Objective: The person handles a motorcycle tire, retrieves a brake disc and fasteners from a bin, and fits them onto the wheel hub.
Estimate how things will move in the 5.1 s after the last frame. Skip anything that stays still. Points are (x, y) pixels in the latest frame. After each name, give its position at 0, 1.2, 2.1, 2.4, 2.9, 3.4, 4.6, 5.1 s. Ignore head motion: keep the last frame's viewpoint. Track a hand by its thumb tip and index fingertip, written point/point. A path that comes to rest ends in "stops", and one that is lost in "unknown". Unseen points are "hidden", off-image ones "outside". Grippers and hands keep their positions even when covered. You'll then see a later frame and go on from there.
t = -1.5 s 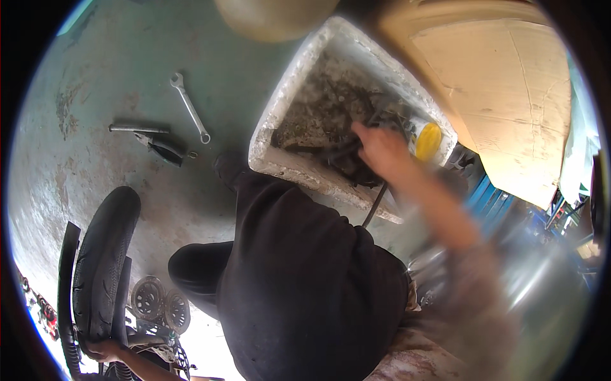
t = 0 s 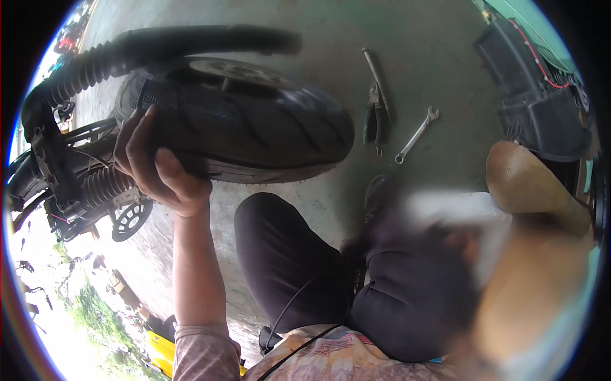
motorcycle wheel with tire and brake disc: (234, 122) (254, 171) (234, 167) (259, 163) (264, 145) (256, 141) (257, 143) (247, 147)
small metal spacer: hidden hidden (442, 126) (403, 127) (313, 77) (257, 80) (421, 120) (416, 121)
left hand: (159, 153)/(150, 108) (193, 134)/(147, 85) (164, 134)/(153, 114) (165, 158)/(164, 138) (150, 186)/(150, 142) (149, 197)/(148, 152) (134, 177)/(143, 135) (132, 177)/(144, 131)
right hand: (450, 237)/(455, 230) (469, 219)/(464, 213) (438, 140)/(431, 112) (393, 131)/(389, 124) (304, 80)/(299, 83) (256, 81)/(251, 76) (416, 122)/(417, 117) (415, 122)/(417, 116)

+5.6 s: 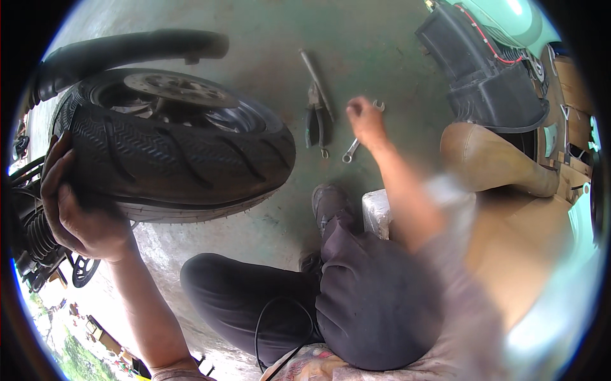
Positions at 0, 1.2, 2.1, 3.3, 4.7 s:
motorcycle wheel with tire and brake disc: (177, 145) (171, 166) (147, 131) (163, 150) (199, 118)
long steel axle bolt: (316, 82) (391, 40) (285, 32) (221, 20) hidden
left hand: (60, 193)/(67, 143) (78, 147)/(88, 138) (70, 225)/(70, 207) (182, 170)/(195, 136) (230, 154)/(211, 144)
right hand: (351, 108)/(354, 102) (404, 24)/(423, 46) (285, 44)/(288, 41) (223, 18)/(236, 17) (320, 65)/(317, 56)

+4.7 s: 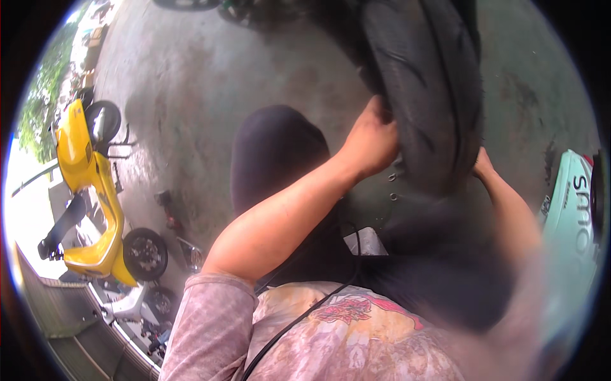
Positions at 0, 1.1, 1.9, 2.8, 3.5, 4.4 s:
motorcycle wheel with tire and brake disc: (425, 90) (410, 32) (421, 60) (433, 101) (401, 34) outside
left hand: (405, 126)/(403, 103) (464, 146)/(473, 106) (456, 220)/(469, 194) (479, 23)/(468, 8) outside unknown
right hand: (465, 150)/(470, 144) (473, 143)/(478, 140) (482, 140)/(483, 138) (364, 321)/(368, 322) (350, 306)/(357, 309) (310, 274)/(324, 281)

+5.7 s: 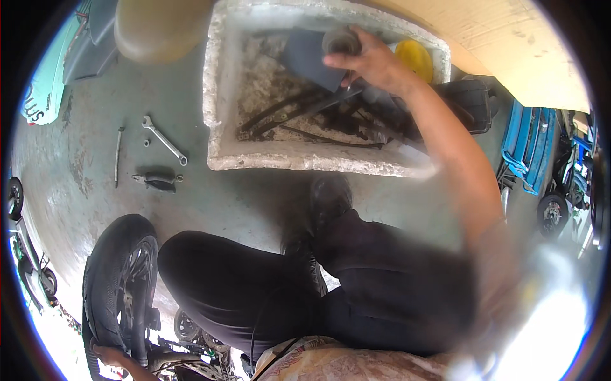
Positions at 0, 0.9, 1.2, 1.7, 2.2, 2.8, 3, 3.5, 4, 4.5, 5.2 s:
small dark plastic box: (317, 64) (317, 64) (317, 64) (317, 64) (317, 64) (317, 64) (311, 60) (276, 37) (270, 41) (248, 60) (243, 13)
flat black flap with bracket: (315, 57) (391, 111) (382, 123) stops
black metal bracket with long arm: (329, 100) (329, 100) (363, 86) (346, 89) (394, 97) (414, 91) (414, 91) hidden hidden hidden hidden
right hand: (323, 58)/(330, 40) (411, 129)/(410, 94) (336, 111)/(317, 92) (339, 92)/(330, 84) (401, 99)/(390, 70) (318, 100)/(324, 69) (308, 72)/(317, 40) (291, 30)/(286, 10) (287, 32)/(286, 14) (257, 58)/(247, 36) outside

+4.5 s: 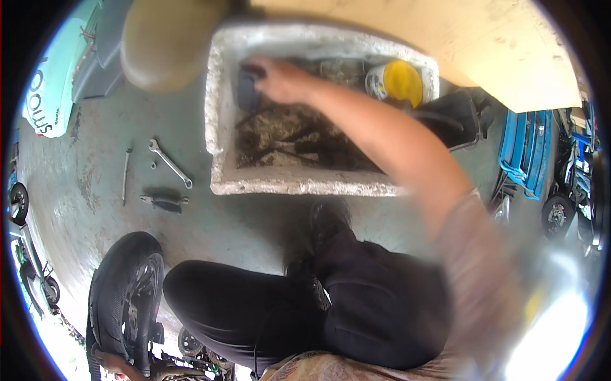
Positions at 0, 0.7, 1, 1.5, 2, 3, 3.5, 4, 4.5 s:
white tub with yellow lid: (396, 83) (396, 83) (396, 83) (396, 83) (396, 83) (396, 83) (388, 75) (385, 76) (252, 110)
small dark plastic box: (248, 88) (239, 43) (195, 41) (212, 54) stops
black metal bracket with long arm: hidden hidden hidden hidden hidden (313, 77) (375, 111) stops
left hand: (93, 349)/(93, 347) (98, 349)/(98, 343) (94, 344)/(95, 337) (92, 344)/(92, 336) (90, 343)/(91, 335) (86, 342)/(86, 338) (84, 337)/(85, 333) (83, 337)/(84, 332) unknown
right hand: (257, 86)/(247, 65) (268, 25)/(262, 24) (232, 22)/(220, 7) (222, 47)/(227, 30) (232, 40)/(232, 25) (297, 85)/(307, 86) (381, 86)/(406, 62) (377, 93)/(407, 57) (258, 141)/(236, 84)

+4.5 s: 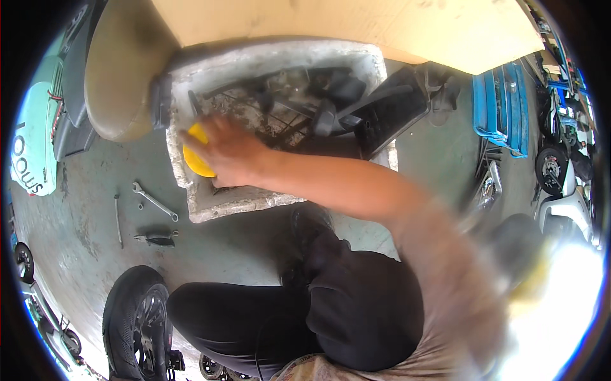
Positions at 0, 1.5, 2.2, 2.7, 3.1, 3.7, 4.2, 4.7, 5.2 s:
motorcycle wheel with tire and brake disc: hidden hidden hidden hidden (136, 328) (139, 309) (137, 308) (135, 325) (137, 311)
white tub with yellow lid: (202, 150) (214, 123) stops
long black plastic cover: (391, 112) (391, 112) (391, 112) (391, 112) (391, 112) (391, 112) (391, 112) (385, 100) (324, 121)
flat black flap with bracket: (329, 148) (318, 144) (311, 73) (314, 74) (314, 74) (314, 74) (314, 74) (314, 74) hidden
right hand: (221, 173)/(186, 127) (322, 143)/(316, 121) (304, 113)/(314, 96) (309, 159)/(308, 140) (313, 102)/(316, 86) (322, 160)/(319, 141) (307, 151)/(301, 131) (381, 88)/(403, 73) (289, 149)/(288, 117)

